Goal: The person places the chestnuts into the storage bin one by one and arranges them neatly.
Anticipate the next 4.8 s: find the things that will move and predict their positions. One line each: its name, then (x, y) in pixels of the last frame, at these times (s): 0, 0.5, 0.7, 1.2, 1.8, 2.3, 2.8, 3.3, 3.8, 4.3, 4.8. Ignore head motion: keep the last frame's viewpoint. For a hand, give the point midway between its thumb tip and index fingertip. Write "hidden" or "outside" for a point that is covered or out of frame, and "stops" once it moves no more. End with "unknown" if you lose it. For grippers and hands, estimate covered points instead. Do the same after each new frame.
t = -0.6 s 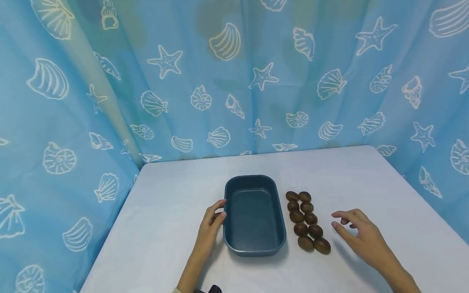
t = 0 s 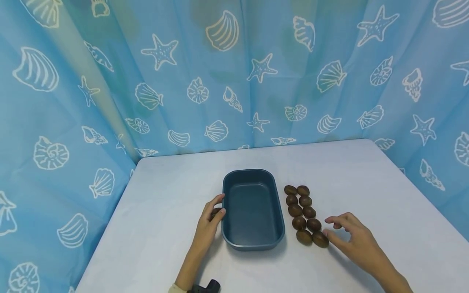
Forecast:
brown chestnut: (320, 239) (320, 239) (320, 239) (320, 238) (324, 235) (316, 223) (307, 215) (294, 204) (284, 195) (272, 189) (263, 181)
right hand: (323, 224) (323, 233) (321, 234) (320, 236) (322, 233) (316, 222) (307, 214) (296, 204) (285, 196) (274, 189) (264, 182)

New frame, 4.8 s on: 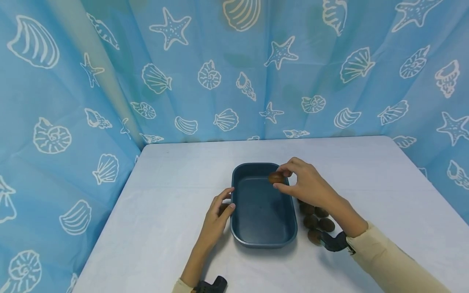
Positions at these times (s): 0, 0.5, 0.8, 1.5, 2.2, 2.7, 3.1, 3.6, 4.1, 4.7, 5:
brown chestnut: (277, 178) (267, 176) (262, 174) (254, 172) (249, 174) (248, 183) stops
right hand: (278, 179) (269, 176) (265, 174) (256, 172) (252, 175) (250, 181) (251, 184) (253, 173) (274, 185) (311, 209) (322, 223)

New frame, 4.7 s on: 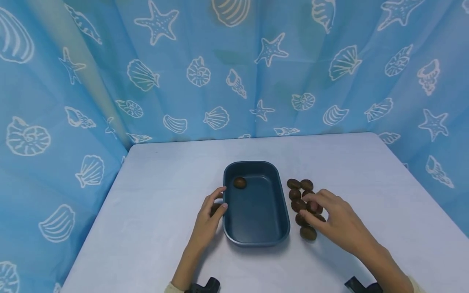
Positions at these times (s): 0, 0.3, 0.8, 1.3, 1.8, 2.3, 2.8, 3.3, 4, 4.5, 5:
brown chestnut: (309, 233) (309, 233) (309, 233) (309, 233) (309, 234) (310, 225) (300, 210) (287, 199) (271, 185) (264, 178) (258, 172)
right hand: (303, 206) (313, 219) (313, 229) (312, 231) (311, 233) (312, 227) (302, 212) (290, 200) (274, 185) (267, 179) (261, 172)

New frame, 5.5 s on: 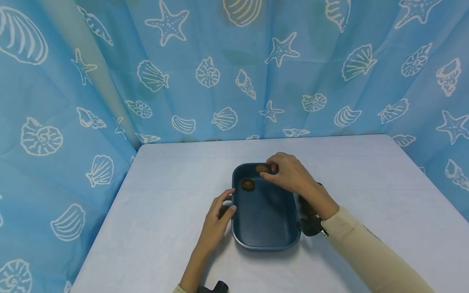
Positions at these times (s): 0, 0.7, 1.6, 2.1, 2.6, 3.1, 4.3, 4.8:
brown chestnut: (263, 169) (261, 179) (262, 184) stops
right hand: (266, 170) (264, 180) (263, 181) (266, 171) (280, 180) (296, 196) (329, 216) (332, 221)

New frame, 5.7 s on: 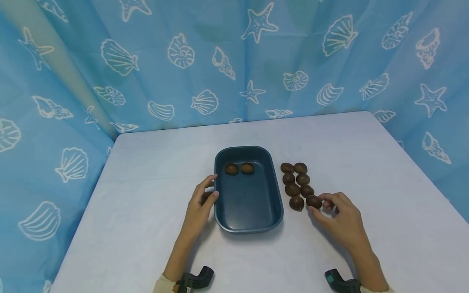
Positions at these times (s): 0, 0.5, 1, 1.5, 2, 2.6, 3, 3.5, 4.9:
brown chestnut: (314, 202) (311, 197) (306, 187) (296, 180) (280, 173) (263, 168) (250, 167) (239, 163) (232, 175)
right hand: (314, 202) (311, 198) (307, 187) (297, 181) (281, 174) (264, 170) (253, 168) (242, 165) (235, 177)

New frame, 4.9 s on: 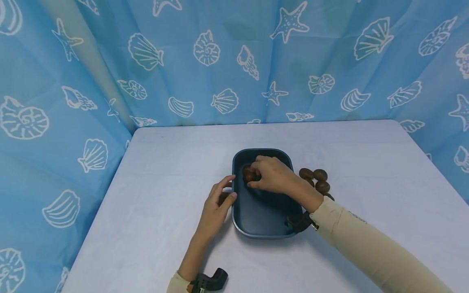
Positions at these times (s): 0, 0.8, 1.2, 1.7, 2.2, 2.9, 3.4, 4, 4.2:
brown chestnut: (317, 211) (317, 211) (317, 211) (317, 211) (317, 211) (317, 211) (319, 213) (322, 199) (314, 194)
right hand: (253, 179) (249, 173) (271, 175) (308, 186) (323, 201) (322, 211) (319, 213) (323, 202) (315, 198)

